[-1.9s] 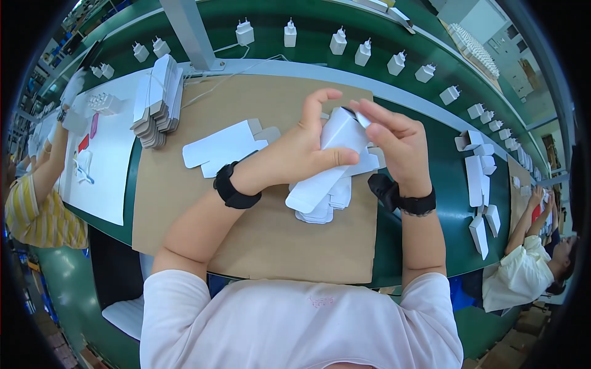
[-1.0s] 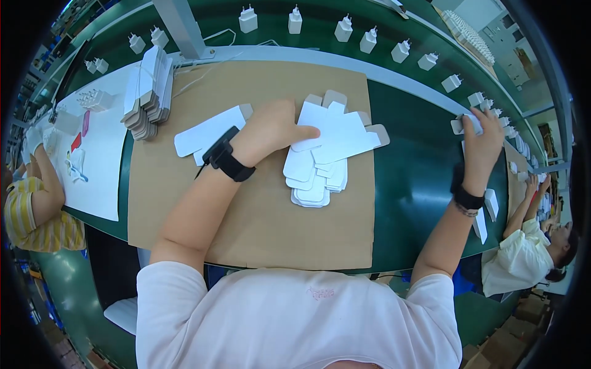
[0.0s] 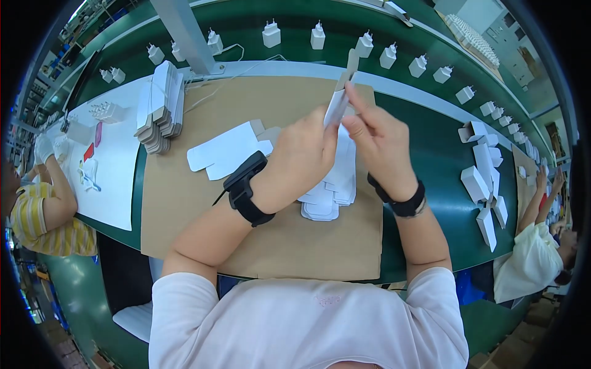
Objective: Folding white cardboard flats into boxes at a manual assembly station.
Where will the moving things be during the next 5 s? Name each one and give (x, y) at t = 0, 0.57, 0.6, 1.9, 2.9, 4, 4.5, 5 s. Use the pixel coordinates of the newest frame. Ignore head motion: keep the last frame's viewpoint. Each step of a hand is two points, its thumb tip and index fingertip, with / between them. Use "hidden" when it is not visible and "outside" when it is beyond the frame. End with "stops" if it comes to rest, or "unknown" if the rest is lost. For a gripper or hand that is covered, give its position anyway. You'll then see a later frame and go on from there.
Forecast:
white cardboard box: (338, 106) (343, 112) (344, 113) (338, 154) hidden hidden hidden hidden
white cardboard box: hidden hidden hidden hidden (364, 116) (357, 156) (346, 164) (338, 158)
left hand: (337, 131)/(333, 116) (322, 130)/(316, 116) (322, 130)/(316, 113) (363, 151)/(333, 96) (346, 134)/(332, 131) (352, 136)/(347, 104) (352, 143)/(335, 103) (358, 148)/(325, 96)
right hand: (344, 121)/(348, 95) (332, 128)/(350, 91) (333, 129)/(350, 95) (371, 127)/(356, 116) (352, 131)/(359, 104) (373, 126)/(365, 125) (369, 125)/(356, 110) (374, 135)/(365, 116)

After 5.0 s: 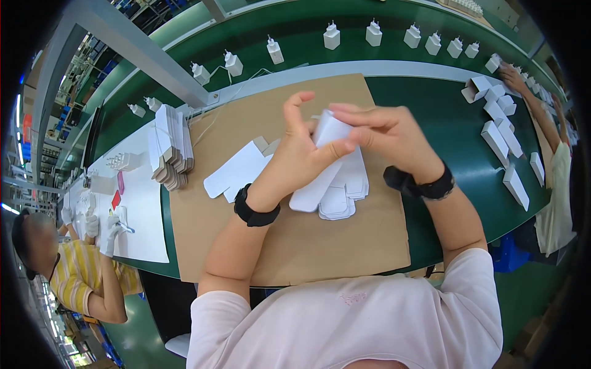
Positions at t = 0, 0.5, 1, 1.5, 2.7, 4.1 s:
white cardboard box: (323, 157) (490, 112) stops
white cardboard box: hidden (337, 145) (341, 122) (329, 124) (330, 153) hidden
left hand: (349, 140)/(308, 99) (332, 150)/(319, 127) (340, 137)/(324, 119) (355, 140)/(308, 87) (354, 142)/(315, 100) (346, 131)/(313, 83)
right hand: (361, 123)/(348, 107) (383, 115)/(383, 85) (346, 122)/(349, 101) (344, 135)/(342, 126) (361, 126)/(342, 110) (350, 110)/(352, 100)

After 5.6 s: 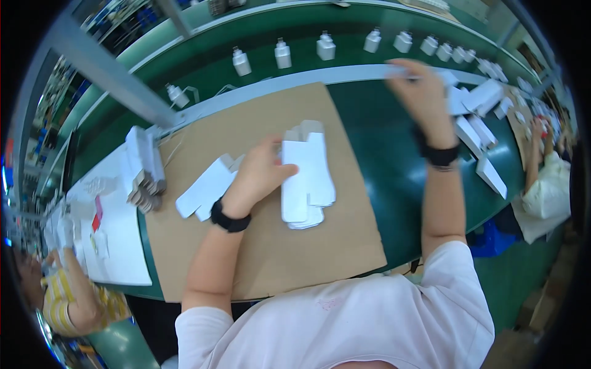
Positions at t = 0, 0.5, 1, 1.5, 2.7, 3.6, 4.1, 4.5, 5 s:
white cardboard box: (305, 171) (299, 119) (294, 149) (295, 167) hidden hidden hidden hidden hidden
white cardboard box: hidden hidden hidden hidden (290, 156) (302, 165) (298, 168) (295, 165) (293, 164)
left hand: (296, 171)/(282, 142) (304, 153)/(284, 118) (301, 138)/(273, 102) (314, 154)/(281, 118) (291, 156)/(278, 139) (309, 144)/(290, 111) (314, 159)/(285, 116) (311, 153)/(282, 114) (311, 153)/(279, 114)
right hand: (394, 79)/(396, 63) (305, 129)/(313, 117) (300, 129)/(297, 120) (316, 125)/(302, 113) (341, 114)/(335, 96) (314, 123)/(308, 123) (319, 119)/(307, 108) (318, 120)/(308, 113) (322, 132)/(309, 116)

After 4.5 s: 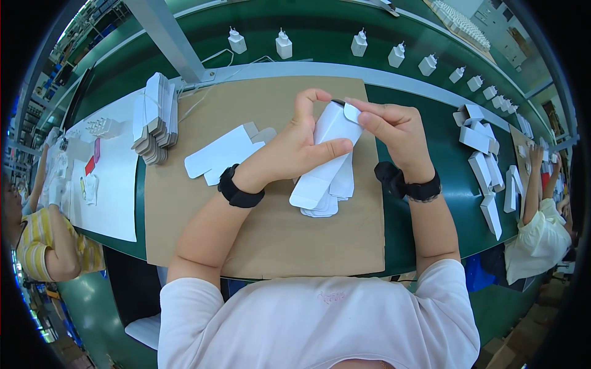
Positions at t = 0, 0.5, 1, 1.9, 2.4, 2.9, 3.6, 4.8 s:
white cardboard box: hidden hidden (325, 154) (340, 142) (328, 153) (335, 156) (481, 114) hidden
left hand: (350, 144)/(325, 98) (349, 145)/(322, 98) (321, 152)/(311, 118) (355, 142)/(327, 80) (339, 135)/(322, 96) (354, 157)/(333, 102) (324, 164)/(311, 124) (347, 145)/(338, 104)
right hand: (363, 114)/(353, 104) (363, 127)/(353, 109) (401, 105)/(402, 88) (354, 117)/(359, 110) (358, 118)/(348, 101) (366, 123)/(352, 108) (473, 100)/(478, 91) (346, 131)/(345, 113)

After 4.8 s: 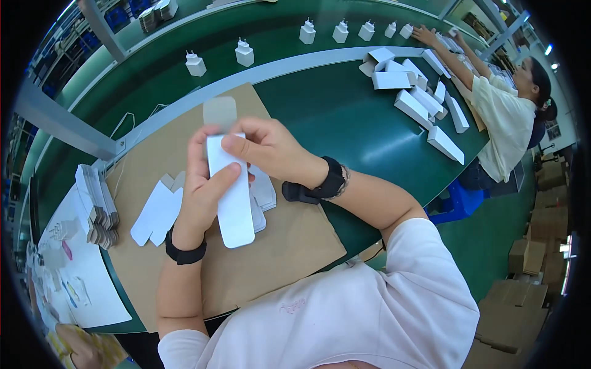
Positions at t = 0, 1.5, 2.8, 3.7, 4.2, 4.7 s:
white cardboard box: (230, 180) (374, 72) hidden hidden hidden hidden
white cardboard box: hidden (242, 178) (230, 180) (386, 41) hidden hidden
white cardboard box: hidden hidden hidden (247, 180) (238, 177) (235, 168)
left hand: (235, 164)/(215, 127) (238, 182)/(215, 146) (225, 150)/(206, 127) (240, 179)/(208, 143) (233, 182)/(211, 150) (226, 165)/(208, 159)
right hand: (230, 150)/(224, 133) (363, 66)/(364, 51) (233, 135)/(221, 129) (380, 41)/(384, 28) (250, 147)/(244, 124) (243, 143)/(254, 129)

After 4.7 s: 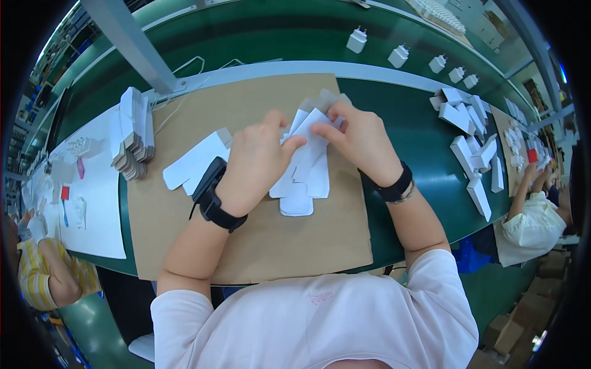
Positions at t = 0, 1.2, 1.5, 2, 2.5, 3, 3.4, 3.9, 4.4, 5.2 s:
white cardboard box: (307, 148) (299, 128) (307, 144) (293, 149) (383, 105) hidden hidden hidden hidden hidden
white cardboard box: hidden hidden hidden hidden (298, 150) (316, 125) (299, 114) (309, 122) (305, 154) (299, 155)
left hand: (298, 141)/(282, 129) (334, 153)/(279, 74) (331, 137)/(299, 80) (315, 150)/(286, 95) (306, 157)/(274, 112) (313, 152)/(307, 135) (308, 136)/(296, 130) (317, 146)/(289, 106) (313, 138)/(292, 104) (325, 157)/(290, 101)
right hand: (321, 128)/(333, 118) (324, 104)/(328, 83) (337, 95)/(321, 95) (322, 106)/(309, 91) (408, 98)/(411, 76) (332, 122)/(336, 87) (305, 119)/(310, 83) (310, 126)/(316, 109) (315, 119)/(302, 103) (327, 119)/(314, 109)

